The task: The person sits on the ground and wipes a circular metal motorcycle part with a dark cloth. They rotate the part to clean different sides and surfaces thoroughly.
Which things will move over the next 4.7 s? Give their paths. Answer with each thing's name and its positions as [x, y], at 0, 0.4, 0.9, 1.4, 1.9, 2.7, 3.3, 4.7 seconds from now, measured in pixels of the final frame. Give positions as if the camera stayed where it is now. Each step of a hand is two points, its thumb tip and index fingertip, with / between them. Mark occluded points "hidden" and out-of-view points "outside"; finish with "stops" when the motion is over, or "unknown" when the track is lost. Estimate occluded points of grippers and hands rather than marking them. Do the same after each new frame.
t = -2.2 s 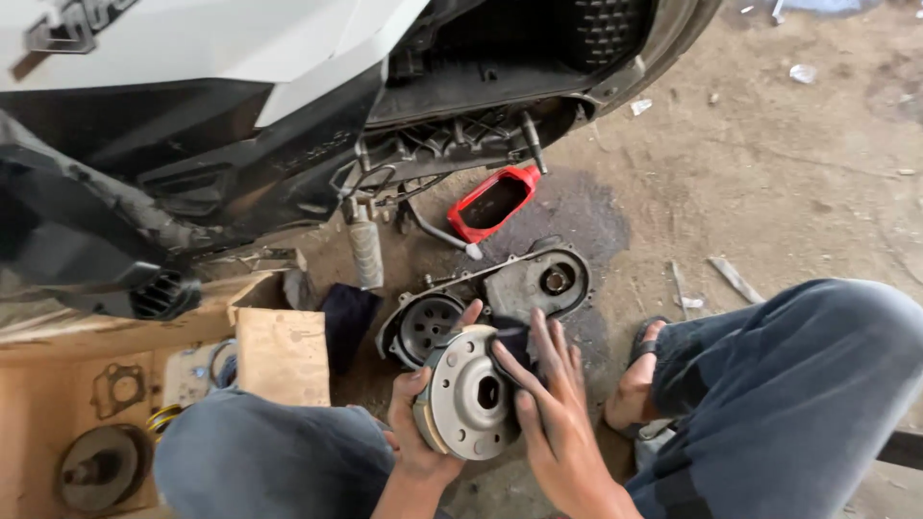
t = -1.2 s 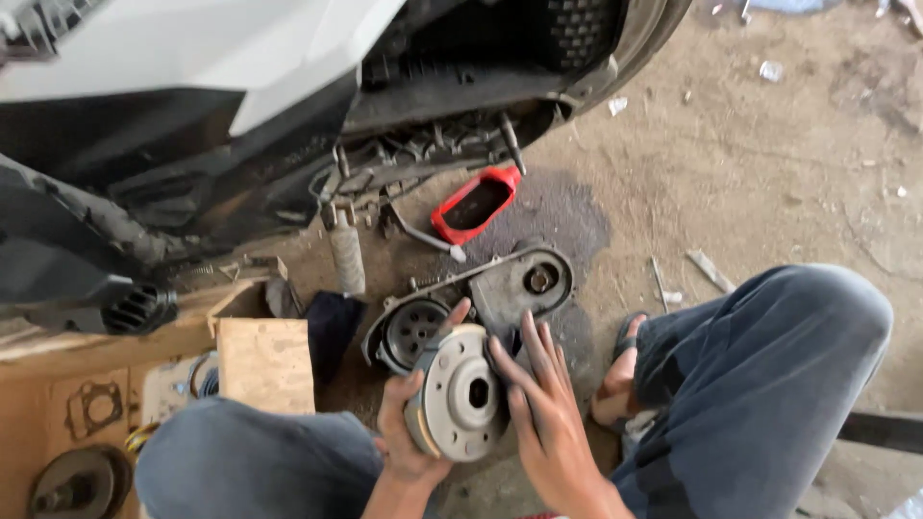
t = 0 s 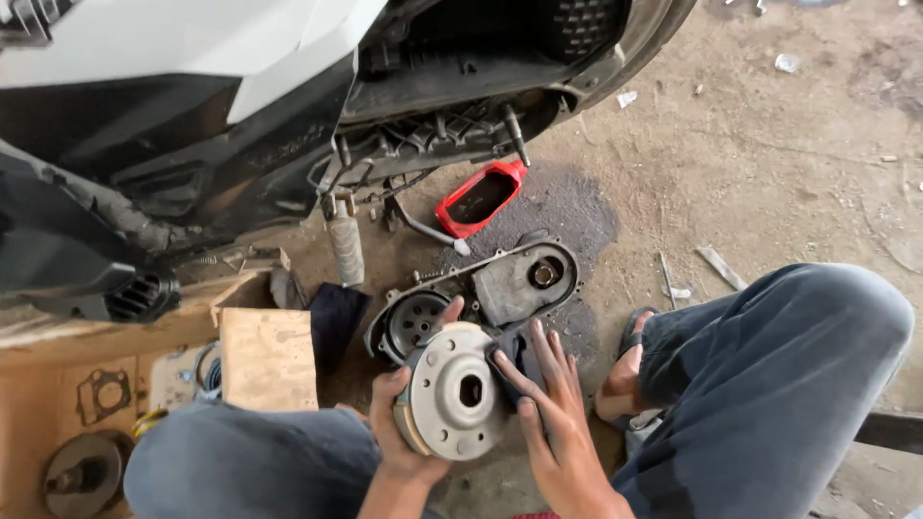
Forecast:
round metal clutch assembly: [453, 392] [463, 394] [467, 396] [464, 392] [463, 391] [458, 381] [446, 373] [454, 371]
dark wiping cloth: [516, 363] [524, 357] [520, 348] [517, 379] [507, 337] [522, 350] [497, 379] [456, 412]
left hand: [401, 375]/[453, 306] [414, 378]/[461, 309] [422, 378]/[471, 308] [412, 374]/[463, 303] [416, 377]/[460, 305] [407, 365]/[451, 302] [396, 363]/[436, 298] [398, 357]/[435, 298]
right hand: [522, 396]/[495, 357] [524, 394]/[495, 356] [523, 387]/[497, 345] [533, 420]/[511, 374] [511, 363]/[493, 319] [514, 399]/[495, 356] [501, 410]/[491, 357] [448, 452]/[428, 392]

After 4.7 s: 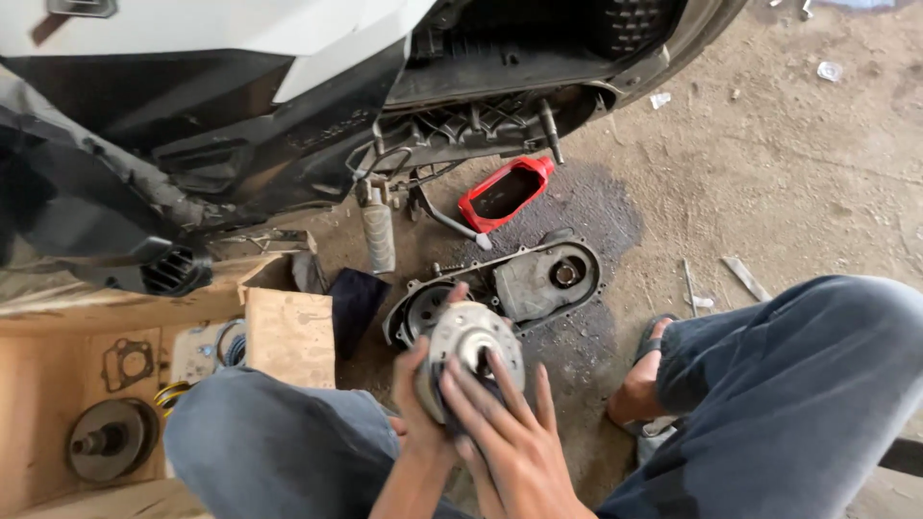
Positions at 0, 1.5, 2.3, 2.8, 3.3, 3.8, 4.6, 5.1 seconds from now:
round metal clutch assembly: [470, 363] [469, 381] [471, 386] [462, 377] [473, 385] [467, 377] [472, 383] [478, 381]
dark wiping cloth: [470, 404] [480, 354] [505, 340] [511, 368] [488, 348] [508, 381] [522, 366] [516, 428]
left hand: [416, 345]/[455, 289] [445, 362]/[466, 300] [435, 357]/[478, 301] [425, 353]/[470, 292] [434, 357]/[480, 302] [422, 354]/[472, 294] [427, 357]/[470, 301] [486, 420]/[477, 313]
right hand: [460, 444]/[443, 382] [468, 388]/[455, 330] [484, 385]/[459, 331] [509, 460]/[478, 413] [498, 401]/[465, 351] [529, 421]/[501, 367] [504, 393]/[487, 334] [523, 395]/[506, 379]

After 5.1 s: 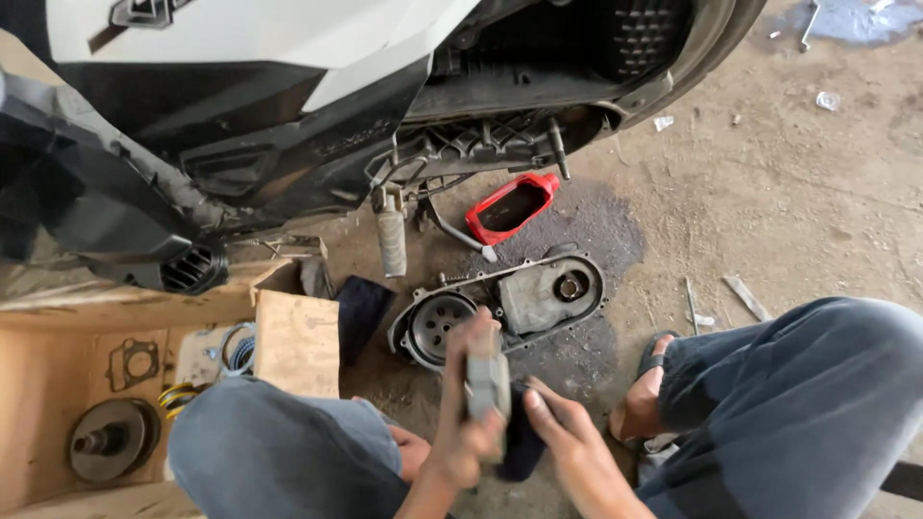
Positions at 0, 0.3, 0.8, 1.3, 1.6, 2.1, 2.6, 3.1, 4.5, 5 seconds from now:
round metal clutch assembly: [487, 386] [513, 382] [541, 388] [534, 371] [554, 355] [553, 364] [553, 358] [575, 344] [526, 389] [506, 383]
dark wiping cloth: [522, 435] [543, 432] [577, 413] [576, 393] [585, 391] [585, 396] [587, 380] [594, 389] [578, 413] [540, 386]
left hand: [499, 421]/[490, 318] [547, 439]/[490, 309] [578, 446]/[532, 334] [566, 428]/[531, 307] [539, 433]/[474, 289] [583, 430]/[563, 333] [544, 357]/[523, 300] [579, 455]/[559, 443] [476, 358]/[533, 310] [456, 358]/[512, 313]
right hand: [530, 402]/[513, 387] [554, 387]/[550, 372] [569, 383]/[544, 372] [565, 374]/[542, 368] [591, 363]/[581, 353] [588, 357]/[566, 356] [592, 358]/[585, 350] [615, 345]/[589, 345] [602, 398]/[584, 391] [489, 453]/[484, 398]

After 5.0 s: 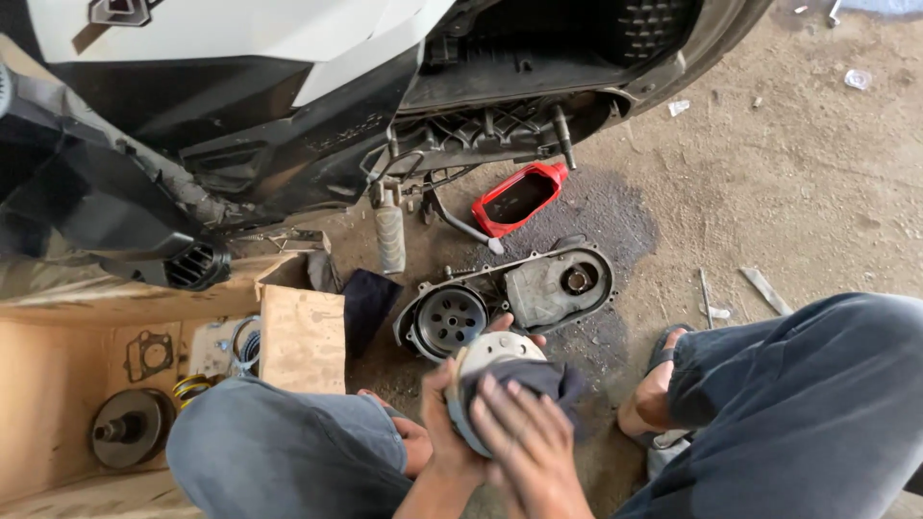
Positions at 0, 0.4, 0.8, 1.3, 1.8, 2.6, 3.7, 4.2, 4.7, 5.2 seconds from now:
round metal clutch assembly: [499, 392] [480, 386] [494, 393] [488, 390] [480, 381] [498, 379] [465, 386] [469, 385] [469, 395] [470, 385]
dark wiping cloth: [534, 395] [517, 388] [524, 373] [516, 384] [505, 408] [530, 414] [533, 377] [477, 410] [462, 410] [458, 401]
left hand: [446, 367]/[506, 319] [426, 363]/[491, 310] [442, 362]/[492, 330] [440, 360]/[498, 322] [415, 361]/[465, 333] [455, 351]/[471, 341] [413, 331]/[463, 348] [417, 336]/[446, 346] [427, 342]/[457, 355] [425, 334]/[458, 336]
right hand: [481, 465]/[476, 408] [504, 473]/[469, 424] [510, 394]/[489, 336] [484, 447]/[462, 395] [479, 475]/[457, 434] [535, 412]/[539, 355] [477, 441]/[465, 385] [479, 465]/[466, 404] [470, 427]/[448, 365] [469, 428]/[449, 365]

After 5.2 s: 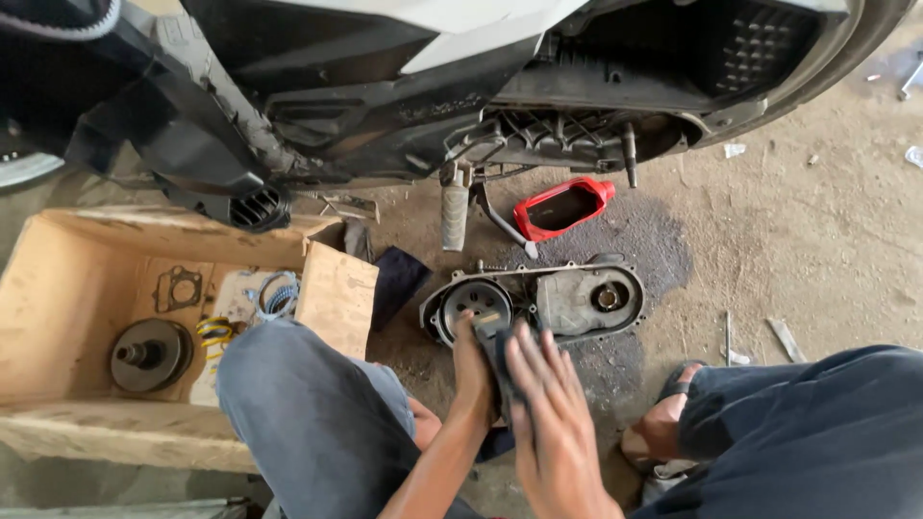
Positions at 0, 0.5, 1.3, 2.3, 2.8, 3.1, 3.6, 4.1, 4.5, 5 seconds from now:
round metal clutch assembly: [498, 375] [495, 381] [503, 363] [522, 383] [509, 376] [511, 382] [510, 379] [510, 378] [517, 386] [515, 387]
dark wiping cloth: [511, 381] [514, 369] [513, 352] [591, 379] [535, 389] [538, 367] [540, 369] [522, 368] [602, 426] [563, 427]
left hand: [463, 317]/[494, 325] [461, 327]/[500, 330] [464, 331]/[496, 336] [482, 304]/[519, 337] [474, 316]/[489, 333] [481, 323]/[498, 344] [478, 323]/[500, 339] [480, 325]/[499, 337] [474, 321]/[491, 326] [473, 323]/[488, 333]
right hand: [515, 410]/[509, 344] [499, 422]/[500, 367] [515, 378]/[536, 330] [549, 424]/[539, 363] [529, 441]/[526, 380] [528, 424]/[524, 362] [530, 419]/[522, 357] [524, 397]/[509, 346] [693, 394]/[651, 351] [545, 425]/[555, 424]

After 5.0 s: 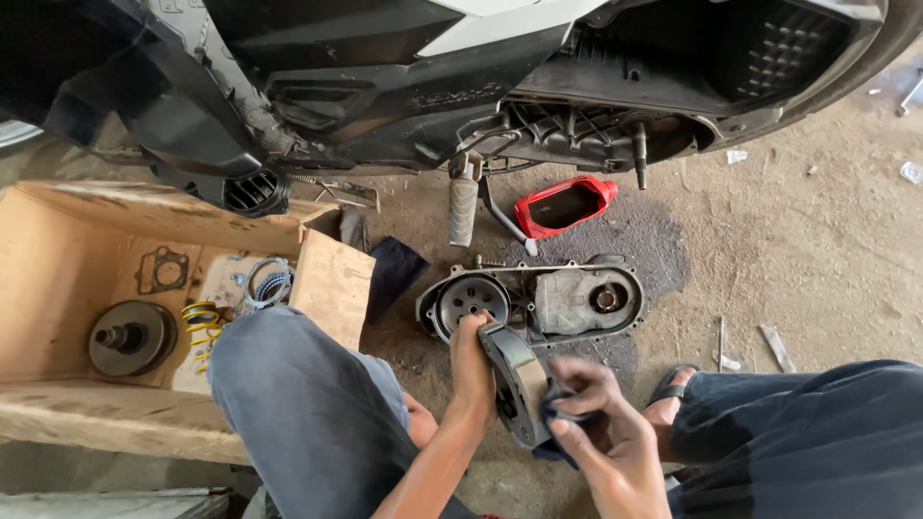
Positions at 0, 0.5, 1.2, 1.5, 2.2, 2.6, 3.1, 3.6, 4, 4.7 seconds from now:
dark wiping cloth: [568, 430] [568, 414] [573, 397] [575, 383] [567, 370] [579, 403] [588, 396] [579, 424] [578, 397] [572, 472]
left hand: [476, 320]/[491, 331] [484, 325]/[494, 348] [494, 326]/[506, 344] [492, 324]/[504, 344] [500, 321]/[512, 336] [498, 326]/[505, 337] [491, 320]/[500, 333] [490, 325]/[499, 338] [484, 315]/[493, 335] [496, 329]/[501, 335]
right hand: [550, 428]/[561, 427] [545, 399]/[559, 401] [547, 397]/[560, 401] [556, 376]/[568, 372] [551, 390]/[564, 396] [553, 424]/[565, 423] [550, 389]/[562, 390] [552, 402]/[557, 396] [550, 378]/[560, 381] [614, 425]/[610, 409]

